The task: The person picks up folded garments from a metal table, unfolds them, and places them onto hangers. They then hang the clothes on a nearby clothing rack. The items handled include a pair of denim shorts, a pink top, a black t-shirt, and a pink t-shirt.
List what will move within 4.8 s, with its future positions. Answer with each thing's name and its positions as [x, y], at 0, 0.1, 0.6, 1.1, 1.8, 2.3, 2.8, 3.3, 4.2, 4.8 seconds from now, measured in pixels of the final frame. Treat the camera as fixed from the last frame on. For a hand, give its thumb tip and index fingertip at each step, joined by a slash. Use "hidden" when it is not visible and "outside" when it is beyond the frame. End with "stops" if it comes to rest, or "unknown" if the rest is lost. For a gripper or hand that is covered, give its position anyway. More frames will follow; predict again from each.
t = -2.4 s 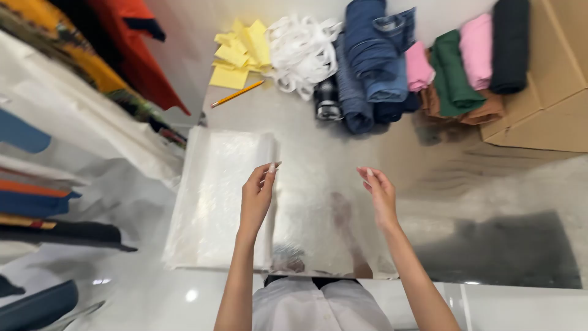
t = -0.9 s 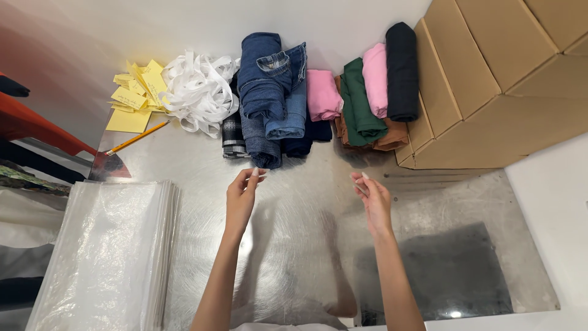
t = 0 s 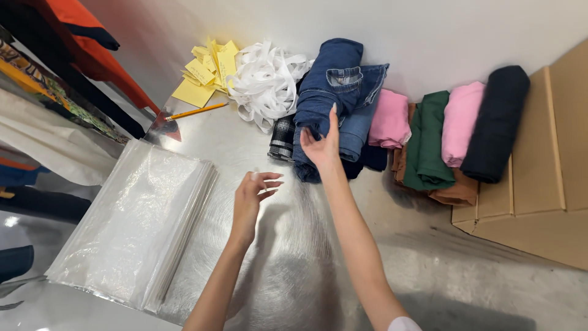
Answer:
dark blue denim jeans: [329, 83] [325, 85] [325, 97] [225, 185] outside outside outside outside outside outside
left hand: [258, 169]/[265, 188] [256, 173]/[260, 190] [233, 191]/[240, 204] [190, 255]/[183, 203] outside outside outside outside outside outside
right hand: [335, 110]/[317, 126] [322, 106]/[315, 123] [317, 125]/[318, 126] [251, 268]/[251, 242] outside outside outside outside outside outside

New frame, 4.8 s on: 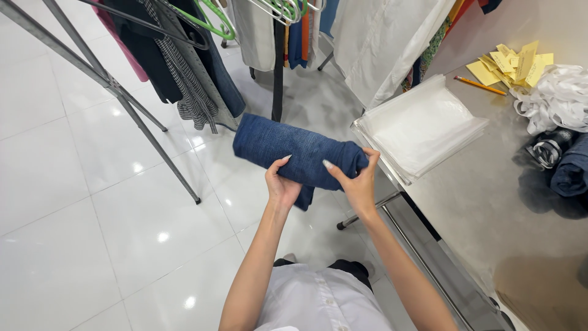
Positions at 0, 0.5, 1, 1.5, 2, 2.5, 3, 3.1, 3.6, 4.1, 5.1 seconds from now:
dark blue denim jeans: [299, 154] [292, 161] [294, 156] [273, 144] [292, 137] [289, 151] [301, 150] [299, 145] [308, 181] [312, 172] [314, 153]
left hand: [290, 154]/[291, 149] [268, 131]/[286, 143] [288, 156]/[292, 150] [268, 132]/[283, 131] [291, 134]/[301, 132] [264, 135]/[282, 134] [294, 136]/[298, 136] [293, 117]/[279, 126] [291, 143]/[275, 111] [322, 125]/[311, 117] [343, 140]/[339, 137]
right hand: [328, 163]/[360, 149] [301, 187]/[304, 190] [316, 175]/[336, 149] [314, 170]/[288, 159] [310, 159]/[331, 130] [304, 197]/[308, 145] [330, 153]/[340, 139] [330, 147]/[340, 138] [321, 156]/[326, 144] [389, 124]/[393, 118] [351, 139]/[357, 139]

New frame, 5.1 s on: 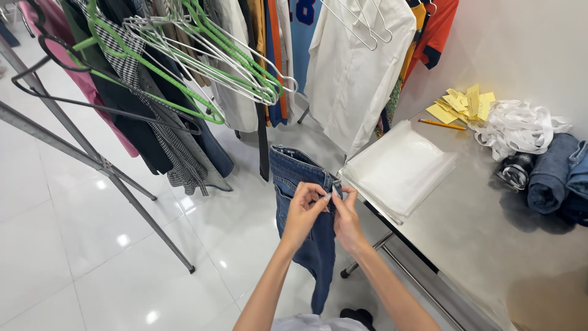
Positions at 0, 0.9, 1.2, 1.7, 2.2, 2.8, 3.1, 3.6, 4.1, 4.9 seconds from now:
dark blue denim jeans: [305, 211] [318, 190] [326, 180] [311, 178] [314, 143] [341, 92] [335, 81] [333, 88] [338, 103] [325, 112]
white wire hanger: [349, 22] [349, 22] [349, 22] [349, 22] [349, 22] [349, 22] [343, 0] [343, 2] [404, 19] [324, 76]
left hand: [330, 197]/[325, 194] [310, 168]/[309, 169] [286, 159]/[286, 160] [253, 154]/[251, 152] [299, 93]/[300, 97] [318, 56]/[317, 60] [311, 49]/[310, 52] [306, 44]/[306, 48] [296, 55]/[297, 59] [263, 69]/[246, 65]
right hand: [337, 193]/[342, 192] [342, 165]/[343, 162] [364, 159]/[362, 154] [357, 139]/[357, 132] [357, 84]/[343, 93] [398, 44]/[390, 42] [387, 39]/[376, 56] [402, 35]/[392, 46] [418, 91]/[407, 95] [397, 92]/[389, 101]

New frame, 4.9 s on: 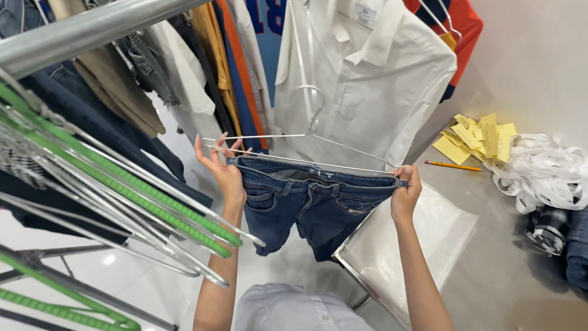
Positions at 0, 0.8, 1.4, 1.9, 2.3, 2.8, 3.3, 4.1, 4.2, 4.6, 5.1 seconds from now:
dark blue denim jeans: [312, 202] [290, 207] [290, 199] [288, 196] [290, 197] [286, 205] [304, 211] [329, 202] [332, 203] [338, 197] [336, 158]
white wire hanger: [308, 147] [268, 155] [279, 144] [301, 143] [315, 148] [309, 148] [332, 164] [351, 157] [348, 156] [347, 140] [352, 57]
white wire hanger: [301, 60] [301, 60] [301, 60] [301, 60] [301, 60] [301, 60] [301, 60] [301, 60] [301, 60] [315, 52] [308, 68]
left hand: [220, 148]/[195, 142] [202, 131]/[193, 136] [189, 128]/[190, 129] [214, 154]/[222, 152] [223, 159]/[229, 162] [227, 143]/[234, 139] [257, 153]/[258, 148] [300, 98]/[297, 92] [309, 94]/[300, 91] [322, 94]/[329, 97] [307, 97]/[314, 101]
right hand: [409, 165]/[397, 175] [354, 197]/[359, 210] [357, 181]/[356, 177] [370, 168]/[364, 162] [374, 165]/[370, 159] [356, 169]/[363, 173] [362, 177]/[375, 188] [382, 182]/[387, 191] [379, 181]/[383, 190] [373, 168]/[369, 172] [374, 92]/[368, 94]

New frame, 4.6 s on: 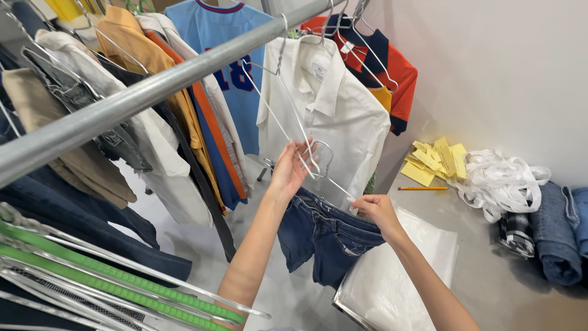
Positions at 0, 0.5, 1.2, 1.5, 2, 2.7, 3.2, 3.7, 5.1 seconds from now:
dark blue denim jeans: [323, 234] [315, 195] [303, 149] [306, 140] [310, 176] stops
white wire hanger: [323, 181] [316, 114] [307, 68] [311, 69] [306, 74] stops
white wire hanger: [282, 109] [275, 115] [282, 117] [287, 115] [296, 109] stops
left hand: [293, 142]/[300, 143] [279, 145]/[287, 148] [286, 145]/[295, 144] [289, 143]/[294, 139] [306, 167]/[308, 163] [551, 308]/[548, 300] outside outside outside
right hand: [352, 203]/[350, 208] [340, 135]/[335, 137] [323, 87]/[320, 89] [340, 94]/[338, 80] [418, 135]/[417, 126] outside outside outside outside

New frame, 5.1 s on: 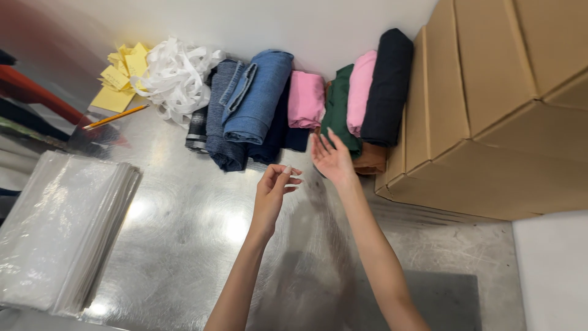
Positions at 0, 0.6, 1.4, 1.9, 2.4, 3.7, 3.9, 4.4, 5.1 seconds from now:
pink lace-trimmed top: [306, 99] [312, 99] [147, 247] outside outside outside outside outside outside
left hand: [289, 168]/[292, 174] [257, 175]/[263, 180] [126, 266]/[125, 246] outside outside outside outside outside outside
right hand: [329, 130]/[323, 137] [314, 113]/[314, 120] [186, 297]/[170, 287] outside outside outside outside outside outside

